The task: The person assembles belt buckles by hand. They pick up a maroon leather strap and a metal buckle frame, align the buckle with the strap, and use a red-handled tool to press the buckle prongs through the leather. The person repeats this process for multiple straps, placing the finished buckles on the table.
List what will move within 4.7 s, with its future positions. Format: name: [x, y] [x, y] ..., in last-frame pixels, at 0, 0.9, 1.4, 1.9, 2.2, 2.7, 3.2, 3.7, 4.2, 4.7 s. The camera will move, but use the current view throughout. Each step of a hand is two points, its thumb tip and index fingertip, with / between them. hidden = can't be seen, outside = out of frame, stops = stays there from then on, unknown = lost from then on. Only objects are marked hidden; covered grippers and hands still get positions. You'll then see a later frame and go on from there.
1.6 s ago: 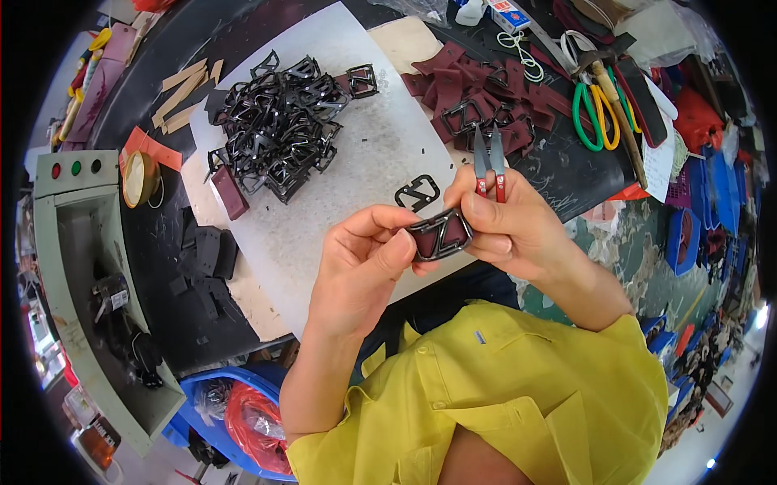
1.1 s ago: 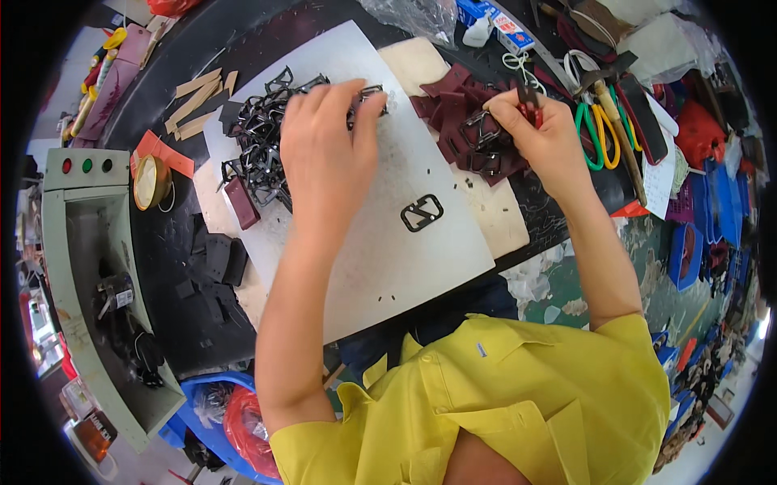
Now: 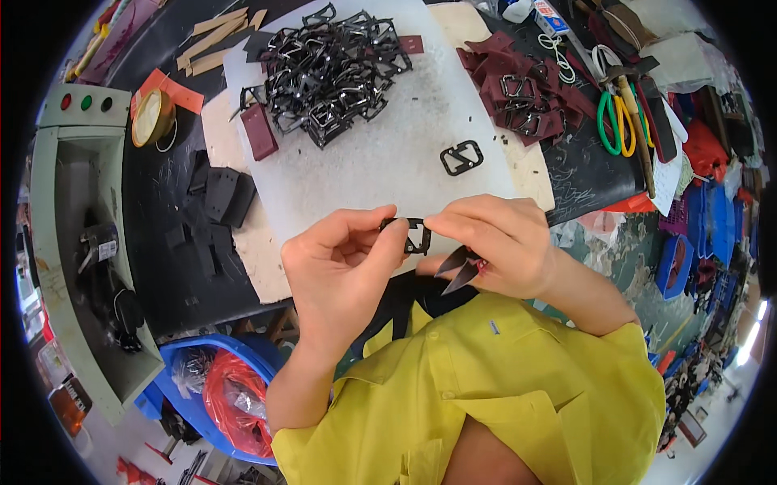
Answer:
red-handled thread snips: [466, 267] [458, 216] [444, 273] [483, 229] [498, 204] [484, 247] [435, 272] [473, 222] [468, 267] [471, 264]
dark metal buckle frame: [407, 235] [381, 239] [375, 242] [400, 189] [435, 178] [413, 232] [365, 267] [384, 258] [405, 271] [412, 267]
maroon leather strap: [259, 131] [259, 131] [259, 131] [259, 131] [287, 167] [364, 207] [374, 230] [398, 238] [401, 250] [406, 254]
left hand: [399, 228]/[393, 215] [384, 232]/[364, 208] [379, 233]/[365, 212] [273, 149]/[252, 138] [293, 196]/[279, 166] [346, 215]/[330, 204] [331, 244]/[338, 217] [396, 278]/[375, 237] [382, 253]/[389, 241] [406, 278]/[399, 252]
right hand: [444, 248]/[443, 222] [416, 235]/[421, 221] [434, 252]/[416, 232] [438, 203]/[426, 184] [453, 199]/[455, 183] [441, 241]/[432, 224] [402, 268]/[384, 252] [412, 243]/[415, 230] [421, 272]/[431, 254] [422, 268]/[438, 252]

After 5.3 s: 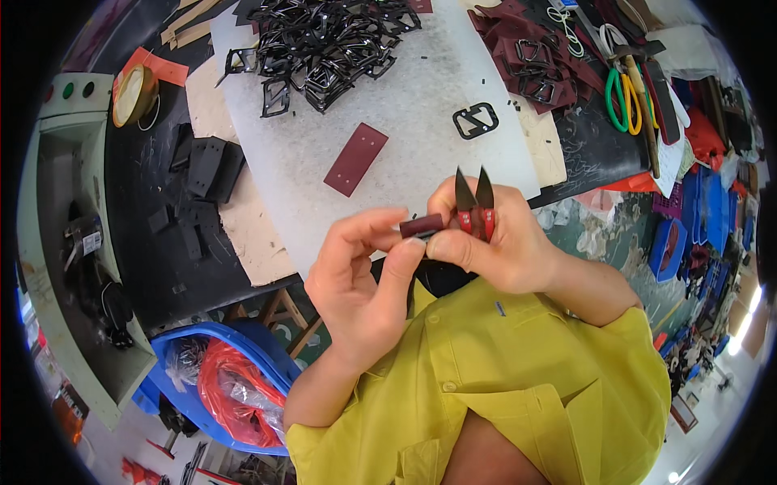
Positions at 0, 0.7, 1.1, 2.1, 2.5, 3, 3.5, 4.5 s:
red-handled thread snips: [476, 209] [488, 205] [520, 169] [494, 202] [497, 200] [488, 188] [458, 215] hidden
dark metal buckle frame: [424, 235] [419, 208] hidden hidden hidden hidden [395, 246] hidden
maroon leather strap: [420, 226] [416, 197] [405, 219] [413, 236] [410, 234] [428, 225] [401, 246] [424, 219]
left hand: [414, 244]/[394, 205] [411, 237]/[404, 211] [373, 212]/[395, 186] [428, 230]/[416, 197] [429, 230]/[411, 197] [441, 239]/[424, 199] [388, 230]/[388, 222] [403, 225]/[401, 218]
right hand: [430, 245]/[442, 228] [429, 248]/[445, 219] [446, 194]/[448, 182] [433, 209]/[429, 196] [437, 210]/[425, 193] [437, 192]/[445, 196] [462, 228]/[448, 206] [457, 248]/[442, 232]

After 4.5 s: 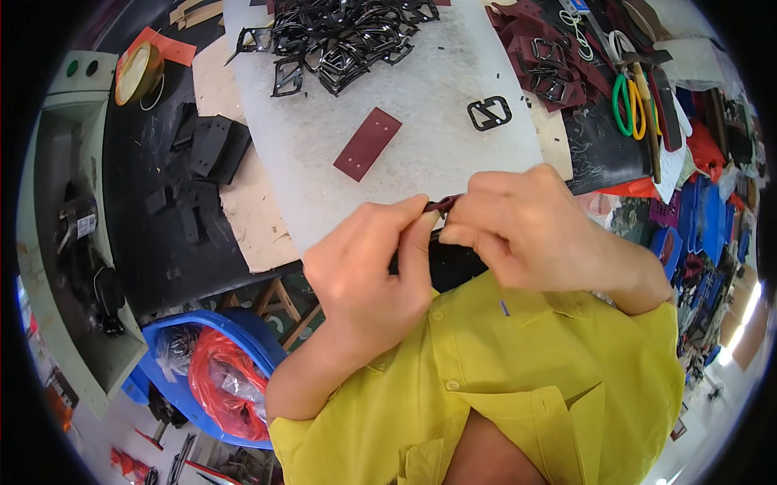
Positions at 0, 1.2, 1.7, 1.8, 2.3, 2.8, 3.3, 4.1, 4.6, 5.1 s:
red-handled thread snips: hidden [472, 195] [461, 199] [463, 204] [475, 202] [508, 153] [571, 62] [473, 99] [454, 218] [471, 227]
dark metal buckle frame: hidden hidden hidden hidden [434, 169] [430, 197] [502, 71] [526, 51] stops
maroon leather strap: [435, 209] [407, 191] [417, 173] [423, 175] [432, 179] [434, 194] [495, 73] [523, 51] stops
dark metal buckle frame: hidden hidden hidden hidden hidden hidden hidden [379, 137] [393, 188] [407, 206]
left hand: [416, 213]/[414, 205] [386, 214]/[385, 200] [377, 197]/[397, 185] [381, 200]/[404, 187] [385, 201]/[376, 169] [388, 197]/[411, 189] [369, 105]/[341, 87] [375, 143]/[361, 119] [386, 179]/[381, 160] [421, 204]/[418, 171]
right hand: [467, 240]/[454, 222] [478, 208]/[476, 178] [465, 209]/[462, 187] [466, 209]/[459, 189] [451, 219]/[452, 212] [474, 158]/[461, 187] [528, 72]/[520, 82] [409, 129]/[405, 118] [432, 213]/[431, 175] [459, 189]/[433, 169]

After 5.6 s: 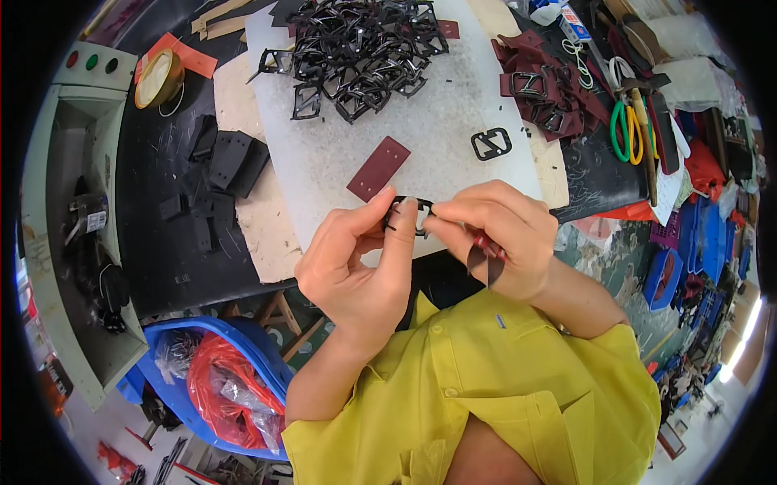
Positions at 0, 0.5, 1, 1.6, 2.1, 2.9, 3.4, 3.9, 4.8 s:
red-handled thread snips: [487, 255] [461, 296] [505, 239] [517, 220] [510, 270] [490, 250] [500, 232] [489, 206] [485, 256]
dark metal buckle frame: [408, 216] [416, 223] [432, 238] [446, 240] [439, 254] [441, 239] [445, 240] [445, 239] hidden
maroon leather strap: [379, 169] [379, 169] [406, 194] [438, 220] [444, 224] [431, 219] [433, 234] [444, 228] [438, 225]
left hand: [404, 209]/[388, 192] [418, 233]/[407, 210] [384, 210]/[381, 190] [405, 232]/[409, 210] [414, 249]/[417, 218] [414, 225]/[419, 205] [431, 252]/[430, 227] [437, 251]/[422, 212] [391, 217]/[409, 203]
right hand: [431, 234]/[442, 204] [462, 250]/[443, 227] [457, 244]/[449, 223] [463, 238]/[458, 229] [475, 257]/[458, 243] [468, 238]/[463, 222] [455, 244]/[465, 218] [454, 240]/[462, 233] [462, 243]/[458, 228]

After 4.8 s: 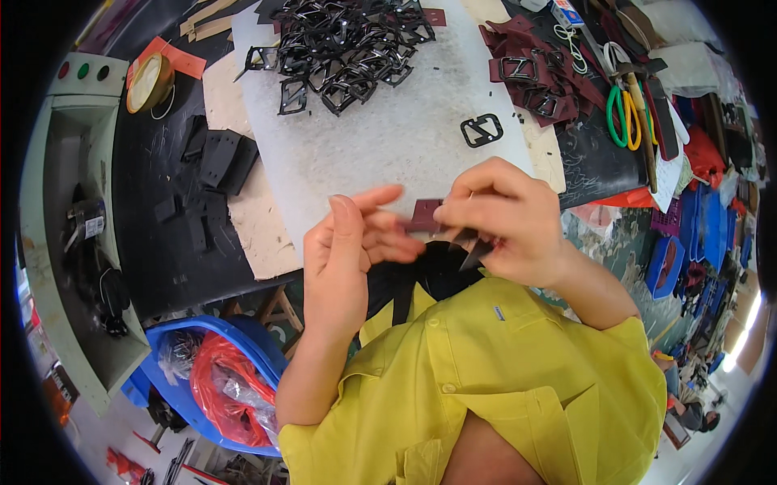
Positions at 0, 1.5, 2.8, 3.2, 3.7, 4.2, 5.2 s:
red-handled thread snips: [476, 246] hidden [449, 235] [487, 228] [482, 166] [465, 196] [505, 176]
maroon leather strap: [427, 216] [424, 244] [403, 221] [430, 221] [416, 174] [420, 207] [426, 200]
left hand: [377, 210]/[396, 194] [422, 230]/[421, 218] [393, 211]/[395, 203] [428, 216]/[426, 210] [401, 203]/[386, 167] [414, 212]/[406, 208] [401, 211]/[409, 199]
right hand: [452, 233]/[445, 218] [440, 210]/[443, 208] [450, 248]/[446, 232] [465, 244]/[464, 232] [444, 186]/[428, 165] [475, 221]/[478, 214] [495, 202]/[485, 161]

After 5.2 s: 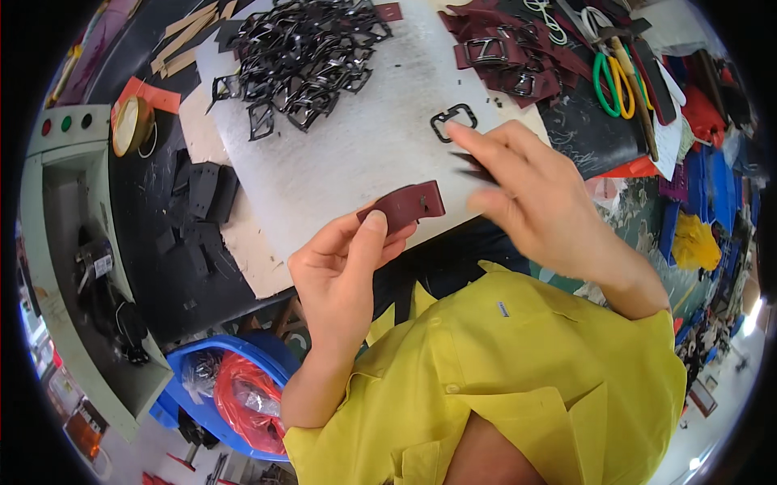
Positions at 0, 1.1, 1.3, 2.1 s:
red-handled thread snips: [480, 170] [438, 222] [447, 218] [487, 163]
maroon leather strap: [402, 205] [400, 194] [412, 189] [412, 201]
left hand: [376, 220]/[386, 206] [360, 224]/[383, 195] [369, 224]/[393, 189] [347, 207]/[360, 174]
right hand: [473, 199]/[455, 157] [452, 229]/[442, 208] [452, 225]/[444, 208] [449, 182]/[430, 185]

